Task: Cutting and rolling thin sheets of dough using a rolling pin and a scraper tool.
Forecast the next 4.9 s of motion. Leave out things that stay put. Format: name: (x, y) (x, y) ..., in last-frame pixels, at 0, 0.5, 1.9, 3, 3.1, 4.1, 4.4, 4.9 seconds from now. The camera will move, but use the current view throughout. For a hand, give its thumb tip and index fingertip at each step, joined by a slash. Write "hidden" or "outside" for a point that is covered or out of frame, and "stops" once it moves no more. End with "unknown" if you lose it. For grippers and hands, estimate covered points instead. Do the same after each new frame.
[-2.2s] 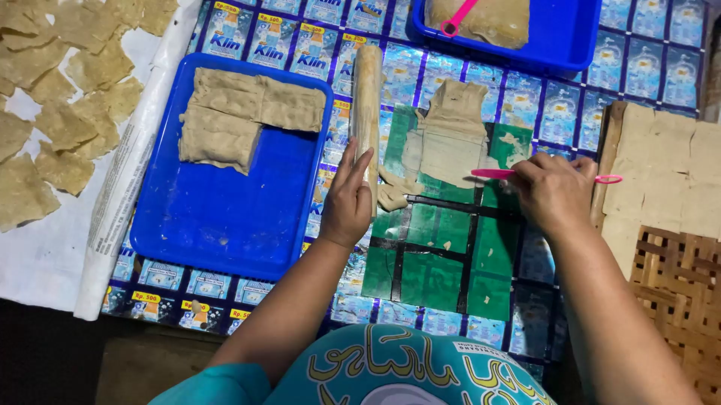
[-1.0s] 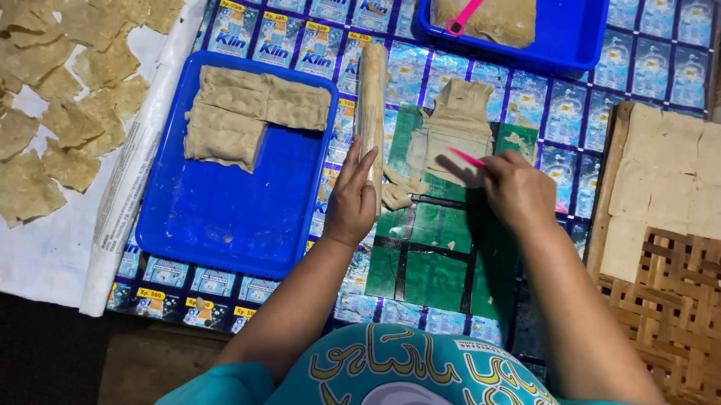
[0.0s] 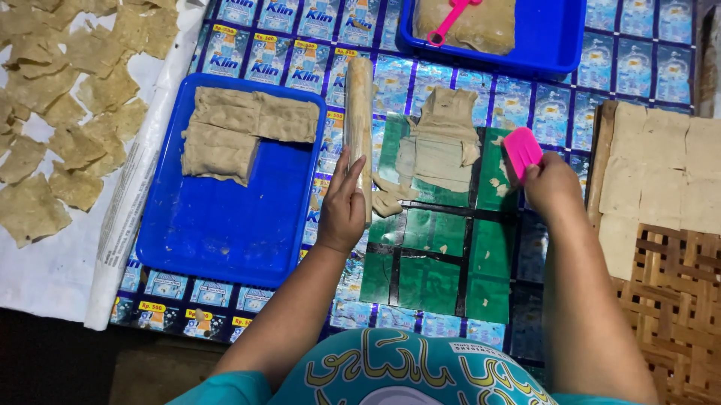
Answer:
pink plastic spatula: (531, 169) (508, 172) (469, 233) (414, 228) (407, 226) (494, 188) (503, 203) (477, 198)
pale rolling pin: (358, 139) (357, 142) (344, 143) stops
thin square of dough: (442, 160) (442, 160) (442, 160) (442, 160) (442, 160) (449, 161) (423, 142) (405, 155)
left hand: (355, 192)/(367, 157) (352, 190)/(363, 157) (343, 194)/(353, 160) (341, 196)/(358, 168) (338, 197)/(357, 169) (447, 184)/(439, 158) (418, 148)/(420, 141) (397, 147)/(399, 148)
right hand: (533, 170)/(538, 172) (506, 181)/(512, 174) (469, 224)/(462, 231) (413, 234)/(418, 225) (417, 246)/(408, 221) (484, 187)/(487, 190) (501, 206)/(492, 208) (450, 176)/(430, 172)

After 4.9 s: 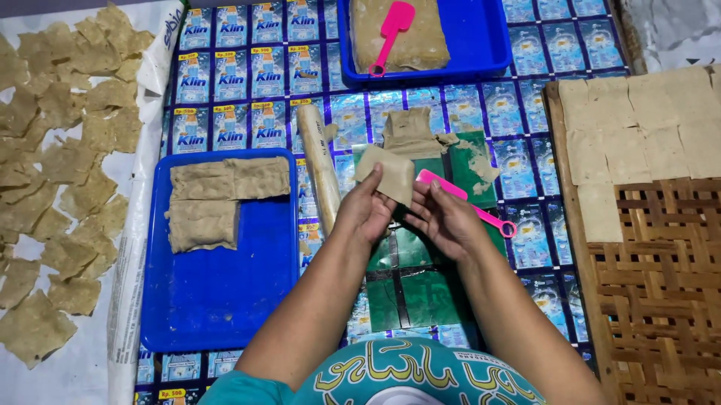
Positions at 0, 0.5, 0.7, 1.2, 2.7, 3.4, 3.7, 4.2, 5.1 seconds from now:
pink plastic spatula: (462, 204) (462, 204) (462, 204) (462, 204) (462, 204) (444, 194) (434, 197) (437, 208) (377, 224)
pale rolling pin: (320, 174) (320, 174) (320, 174) (320, 174) (320, 174) (310, 167) stops
thin square of dough: (386, 174) (450, 202) (495, 225) (621, 196) (611, 208) stops
left hand: (377, 169)/(379, 169) (426, 184)/(430, 190) (466, 209)/(476, 224) (482, 249)/(493, 246) (448, 253)/(458, 241) (351, 227)/(344, 208) (351, 231)/(343, 213) (343, 230)/(345, 211) (341, 232)/(338, 206)
right hand: (431, 183)/(412, 184) (474, 202)/(474, 198) (516, 219)/(517, 215) (646, 205)/(651, 200) (629, 246)/(644, 238) (461, 212)/(457, 192) (438, 219)/(435, 194) (443, 205)/(431, 203) (374, 240)/(379, 215)

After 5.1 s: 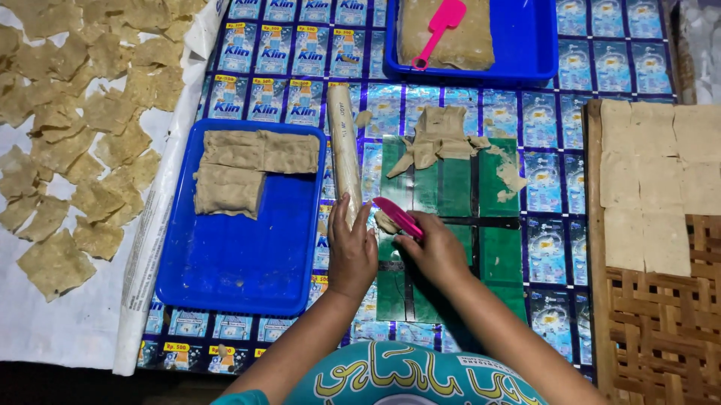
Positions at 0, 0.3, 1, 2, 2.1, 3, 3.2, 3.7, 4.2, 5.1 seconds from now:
pink plastic spatula: (410, 227) (431, 185) (484, 147) (426, 256) stops
pale rolling pin: (345, 158) (345, 157) (346, 162) (438, 173) (444, 175) (432, 148) (431, 157) (423, 173) (415, 167) (420, 177)
crumpled dough trimmings: (388, 222) (415, 196) (443, 160) hidden hidden hidden hidden hidden hidden hidden
left hand: (369, 229)/(370, 203) (369, 231)/(371, 205) (371, 228)/(372, 212) (395, 206)/(399, 170) (410, 196)/(420, 159) (398, 124)/(392, 96) (399, 138)/(394, 115) (392, 177)/(388, 152) (388, 154)/(378, 134) (385, 168)/(379, 144)
right hand: (400, 242)/(408, 217) (418, 201)/(426, 185) (480, 162)/(481, 143) (507, 166)/(514, 175) (488, 142)/(499, 127) (467, 102)/(484, 75) (463, 124)/(471, 103) (453, 168)/(473, 138) (444, 152)/(465, 128) (453, 159)/(464, 135)

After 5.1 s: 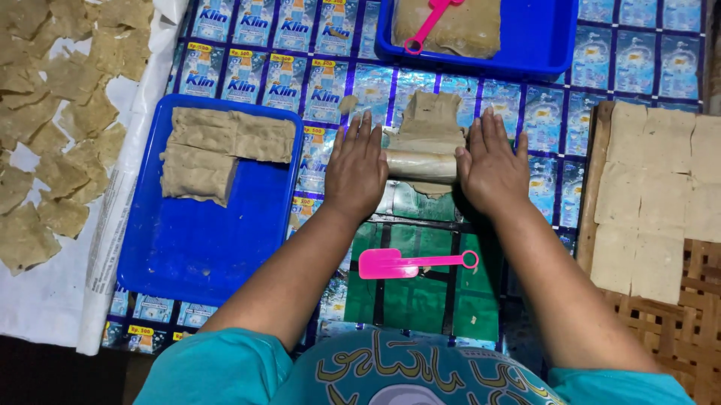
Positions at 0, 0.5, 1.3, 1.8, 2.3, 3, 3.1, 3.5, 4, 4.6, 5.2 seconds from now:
pink plastic spatula: (412, 262) (412, 262) (412, 262) (412, 262) (412, 262) (412, 262) (412, 262) (412, 262) (412, 262) (407, 264) (460, 243)
pale rolling pin: (421, 166) (422, 144) (423, 165) (450, 198) (467, 183) (419, 143) (419, 142) (418, 166) (416, 147) (424, 170) (346, 154)
left hand: (382, 155)/(378, 127) (386, 117)/(377, 89) (389, 155)/(382, 126) (443, 168)/(447, 131) (466, 146)/(458, 121) (390, 102)/(375, 64) (389, 104)/(376, 65) (389, 154)/(382, 119) (388, 118)/(380, 88) (380, 210)/(367, 176) (350, 211)/(337, 180)
right hand: (459, 149)/(476, 121) (460, 111)/(475, 80) (459, 155)/(486, 120) (466, 230)/(474, 197) (488, 223)/(501, 183) (446, 102)/(472, 63) (446, 104)/(476, 66) (434, 168)/(471, 129) (438, 128)/(466, 91) (405, 277)/(411, 243) (457, 255)/(467, 254)

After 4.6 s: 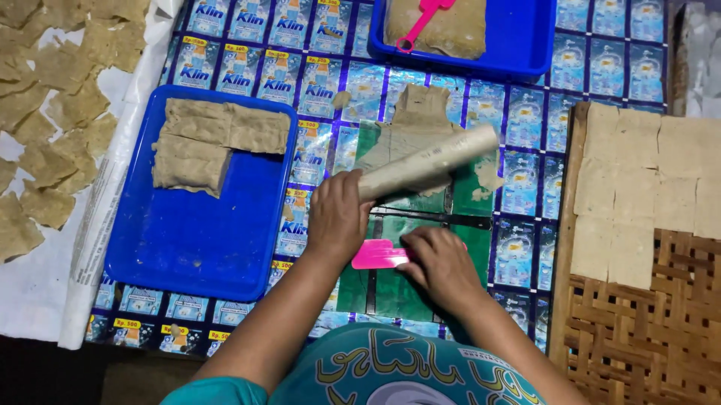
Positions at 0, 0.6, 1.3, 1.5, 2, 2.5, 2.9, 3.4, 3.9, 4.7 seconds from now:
pink plastic spatula: (400, 256) (452, 230) (458, 214) (457, 221) (457, 216) (461, 186) (461, 161) (404, 212) (408, 185) (491, 163)
pale rolling pin: (415, 165) (340, 149) (342, 147) stops
left hand: (372, 204)/(359, 171) (344, 205)/(330, 175) (346, 207)/(335, 177) stops
right hand: (397, 270)/(402, 237) (446, 248)/(456, 248) (451, 230)/(460, 232) (449, 237)/(459, 239) (450, 234)/(460, 232) (453, 202)/(463, 201) (453, 173)/(466, 173) (395, 229)/(407, 225) (399, 201)/(409, 200) (493, 172)/(492, 169)

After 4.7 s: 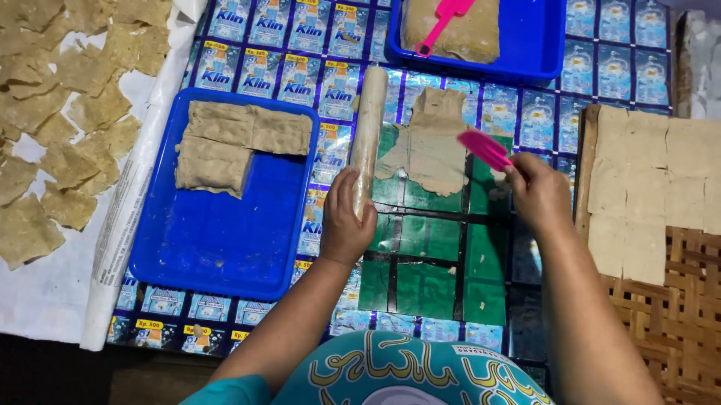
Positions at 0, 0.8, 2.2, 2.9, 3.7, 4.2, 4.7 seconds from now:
pink plastic spatula: (504, 162) (507, 175) (518, 147) (461, 135) (483, 220) (432, 233) (462, 234)
narrow dough strip: hidden hidden (436, 184) (436, 184) (436, 184) (411, 189) (428, 193)
right hand: (509, 170)/(508, 167) (508, 178)/(510, 180) (519, 148)/(518, 149) (461, 136)/(466, 140) (480, 222)/(485, 232) (432, 246)/(423, 216) (466, 248)/(447, 224)

